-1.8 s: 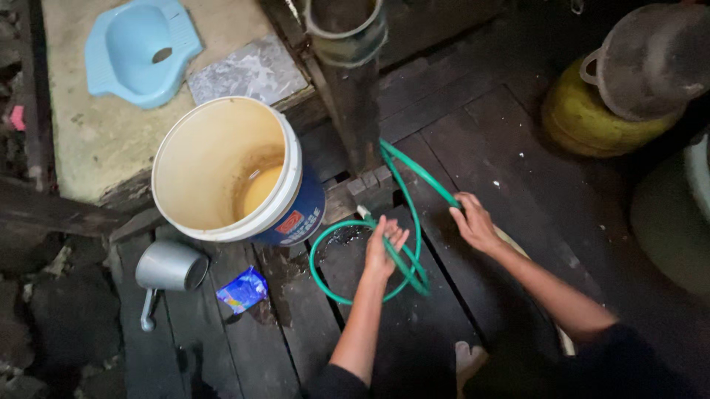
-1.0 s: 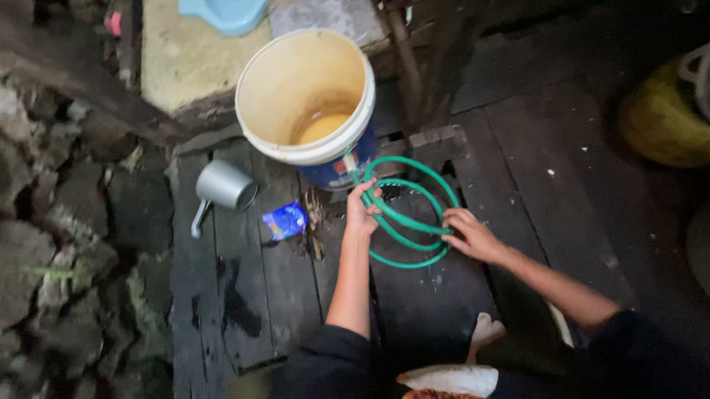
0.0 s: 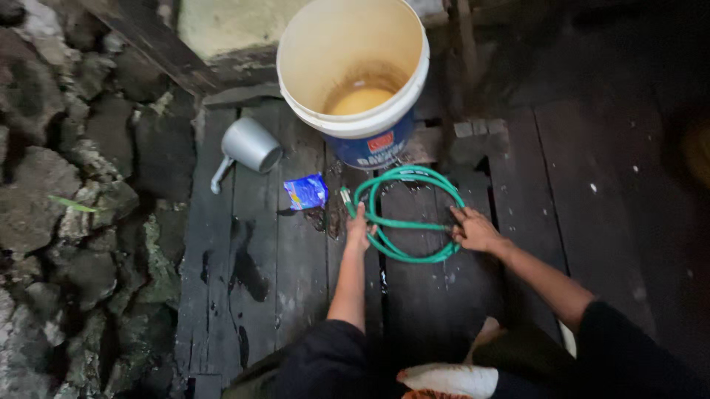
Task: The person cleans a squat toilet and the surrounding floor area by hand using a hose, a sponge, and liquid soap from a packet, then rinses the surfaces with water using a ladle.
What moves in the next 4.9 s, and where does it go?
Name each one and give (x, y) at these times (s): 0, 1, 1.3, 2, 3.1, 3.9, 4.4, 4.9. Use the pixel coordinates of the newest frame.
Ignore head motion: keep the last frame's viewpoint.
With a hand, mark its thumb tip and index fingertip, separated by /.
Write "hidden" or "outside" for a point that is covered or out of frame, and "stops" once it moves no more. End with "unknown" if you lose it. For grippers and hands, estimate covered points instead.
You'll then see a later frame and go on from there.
green hose: (406, 224) (373, 235) (375, 238) (366, 214) (274, 198) (251, 185) (249, 167) (221, 103)
blue and white plastic bucket: (356, 75) (368, 93) (383, 93) (381, 83) stops
gray plastic ladle: (251, 146) (251, 146) (251, 146) (251, 146) (251, 146) (251, 146) (251, 146) (230, 122)
blue soap packet: (306, 192) (306, 192) (306, 192) (306, 192) (306, 192) (306, 192) (291, 169) (239, 123)
left hand: (361, 200)/(364, 208) (299, 170)/(312, 180) (303, 169)/(314, 173) (371, 237)/(364, 243) (164, 132)/(152, 123) (238, 136)/(251, 136) (285, 166)/(276, 172) (227, 105)/(225, 106)
right hand: (454, 233)/(452, 205) (393, 146)/(390, 120) (403, 149)/(394, 127) (304, 177)/(317, 188) (292, 41)/(275, 50) (219, 106)/(213, 105) (224, 96)/(222, 95) (210, 33)/(206, 35)

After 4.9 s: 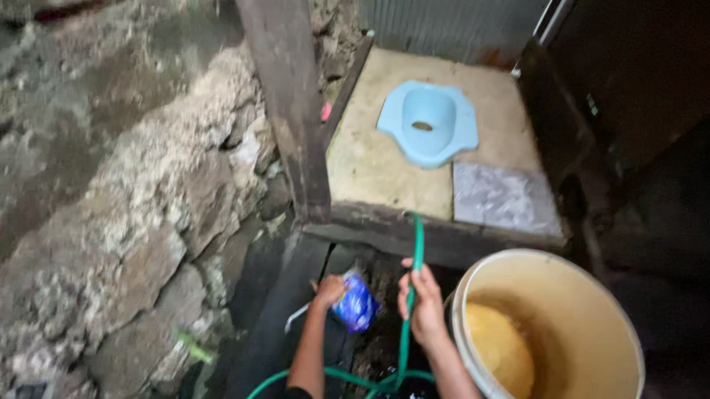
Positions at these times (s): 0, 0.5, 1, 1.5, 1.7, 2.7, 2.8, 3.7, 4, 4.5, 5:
green hose: (405, 338) (479, 246) (596, 155) (618, 30) (588, 32) outside outside outside (554, 26) (538, 73) (486, 99)
gray plastic ladle: (338, 290) (370, 228) (380, 130) (374, 63) (388, 56) (498, 71) (511, 62) (531, 77) (530, 93) (543, 100) (543, 100)
blue soap packet: (355, 303) (408, 246) (446, 132) (428, 69) (432, 62) (515, 83) (516, 85) (523, 102) (525, 106) (518, 111) (518, 111)
left hand: (350, 282)/(345, 280) (399, 236)/(393, 239) (423, 125)/(414, 127) (409, 67)/(402, 73) (414, 56)/(409, 59) (517, 85)/(515, 86) (544, 70)/(543, 71) (546, 96)/(550, 93) (526, 109)/(525, 111) (549, 21)/(554, 28) (491, 38)/(493, 39)
right hand: (417, 272)/(406, 266) (486, 216)/(467, 208) (614, 65)/(594, 69) outside outside outside outside outside (566, 2)/(561, 5) (551, 21)/(550, 22) (535, 71)/(527, 75)

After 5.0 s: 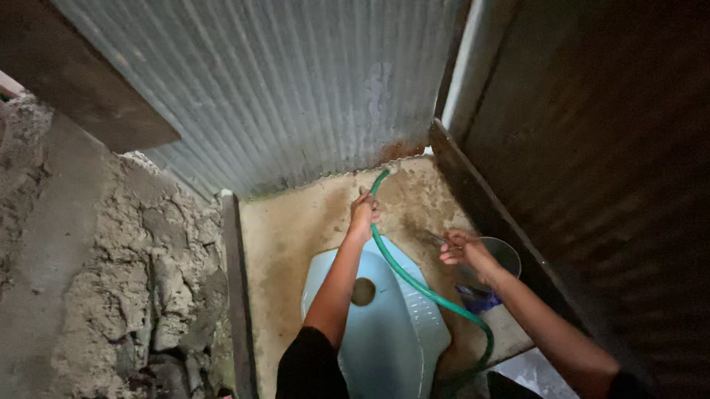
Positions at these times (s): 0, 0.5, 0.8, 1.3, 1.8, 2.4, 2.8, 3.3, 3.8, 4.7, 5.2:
green hose: (416, 284) (404, 295) (406, 300) (416, 273) (368, 350) (358, 379) (380, 370) (398, 317) (438, 312) (386, 281) (377, 297)
gray plastic ladle: (494, 260) (494, 260) (494, 260) (494, 260) (494, 260) (494, 260) (494, 260) (494, 260) (494, 260) (494, 260) (445, 222)
pink scrub brush: outside outside outside outside outside outside (251, 364) (309, 248) (346, 215) (387, 189) (384, 173)
left hand: (372, 193)/(376, 195) (382, 238)/(387, 235) (390, 255)/(391, 241) (360, 261)/(355, 254) (289, 336)/(288, 337) (250, 395)/(244, 398) (278, 359)/(243, 373) (316, 241)/(312, 243) (354, 211)/(352, 209) (395, 213)/(392, 200) (425, 228)/(418, 225)
right hand: (455, 233)/(446, 235) (386, 198)/(383, 195) (379, 199)/(381, 202) (376, 218)/(375, 217) (296, 323)/(293, 322) (277, 371)/(277, 372) (308, 316)/(307, 316) (363, 248)/(364, 252) (407, 238)/(408, 241) (417, 225)/(420, 227) (426, 242)/(427, 243)

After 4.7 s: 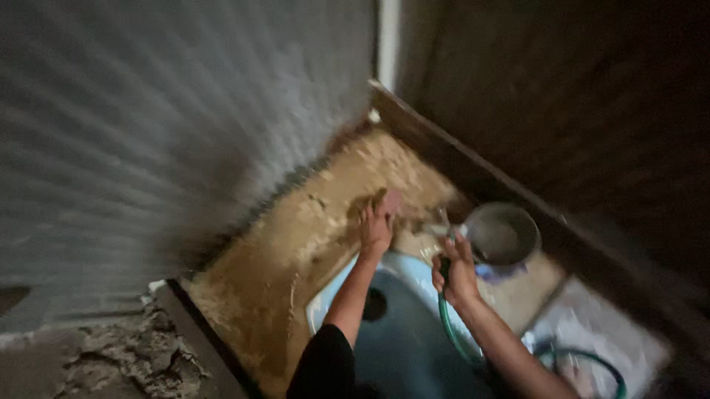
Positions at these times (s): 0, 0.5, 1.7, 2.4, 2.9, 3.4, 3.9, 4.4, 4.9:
green hose: (449, 327) (448, 351) (515, 330) (514, 333) (512, 338) (509, 336) (517, 333) (533, 323) (528, 326)
gray plastic ladle: (499, 235) (466, 208) (452, 211) stops
blue soap packet: (501, 270) (501, 270) (463, 258) (444, 228) (430, 233) (418, 231) (416, 232) (480, 283) (526, 273)
pink scrub brush: (388, 204) (381, 189) stops
left hand: (396, 211)/(383, 195) (443, 221)/(430, 216) (460, 252)/(464, 242) (459, 209)/(459, 208) (460, 225)/(454, 213) (447, 212)/(440, 217) (449, 206)/(443, 217) (507, 257)/(513, 258) (446, 243)/(445, 247)
right hand: (450, 238)/(450, 236) (467, 253)/(466, 252) (510, 242)/(498, 228) (506, 248)/(495, 235) (504, 249)/(497, 236) (501, 251)/(493, 238) (506, 246)/(496, 235) (521, 233)/(513, 220) (513, 242)/(505, 235)

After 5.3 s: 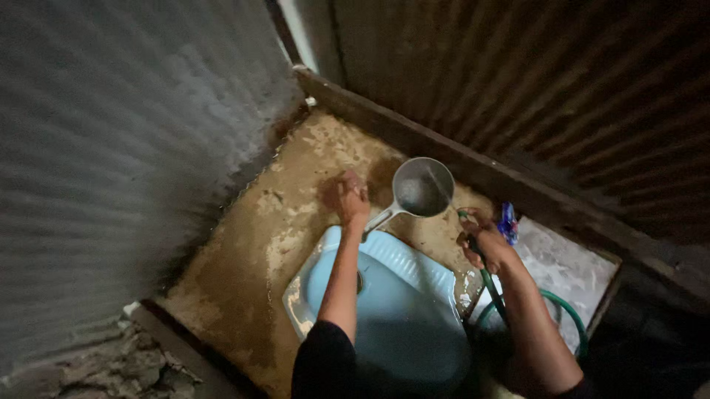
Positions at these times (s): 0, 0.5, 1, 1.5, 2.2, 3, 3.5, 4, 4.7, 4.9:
green hose: (491, 290) (428, 288) (355, 237) (316, 279) (261, 264) (265, 252) (268, 247) (273, 254) (268, 250) (264, 250)
pink scrub brush: (347, 185) (331, 199) (321, 218) (318, 205) (281, 150) (289, 146) (296, 138) (293, 144) (269, 170) (271, 154)
left hand: (365, 186)/(350, 173) (342, 198)/(323, 187) (336, 221)/(356, 233) (275, 215)/(288, 212) (240, 216)/(255, 209) (245, 206)/(258, 200) (249, 201)/(265, 192) (249, 205)/(264, 198) (243, 208)/(257, 201) (240, 212)/(255, 205)
right hand: (461, 223)/(458, 212) (398, 224)/(389, 218) (335, 174)/(330, 176) (319, 199)/(329, 183) (298, 161)/(291, 142) (309, 164)/(308, 141) (320, 160)/(312, 138) (310, 163)/(298, 143) (287, 176)/(279, 159) (289, 172)/(283, 151)

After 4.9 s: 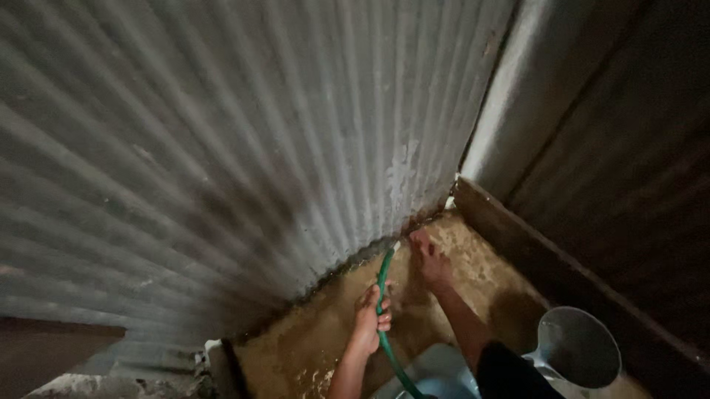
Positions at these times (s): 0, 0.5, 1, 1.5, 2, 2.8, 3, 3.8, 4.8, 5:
green hose: (384, 338) (387, 358) (389, 365) (387, 368) (392, 374) (392, 370) (390, 371) (400, 358) (395, 343) (394, 353)
pink scrub brush: (422, 242) (414, 267) (431, 244) (402, 273) (405, 276) (411, 258) (397, 278) (469, 252) (455, 234) (424, 257)
left hand: (377, 288)/(390, 285) (378, 291)/(390, 287) (373, 288)/(386, 286) (373, 288)/(387, 286) (375, 295)/(388, 293) (371, 294)/(383, 291) (367, 293)/(380, 290) (397, 292)/(411, 291) (390, 286)/(404, 283) (383, 287)/(396, 285)
right hand: (416, 261)/(418, 239) (417, 283)/(412, 263) (420, 266)/(423, 242) (402, 290)/(396, 269) (404, 301)/(402, 275) (395, 277)/(401, 256) (390, 291)/(390, 269) (450, 272)/(462, 251) (438, 257)/(447, 231) (425, 272)/(426, 244)

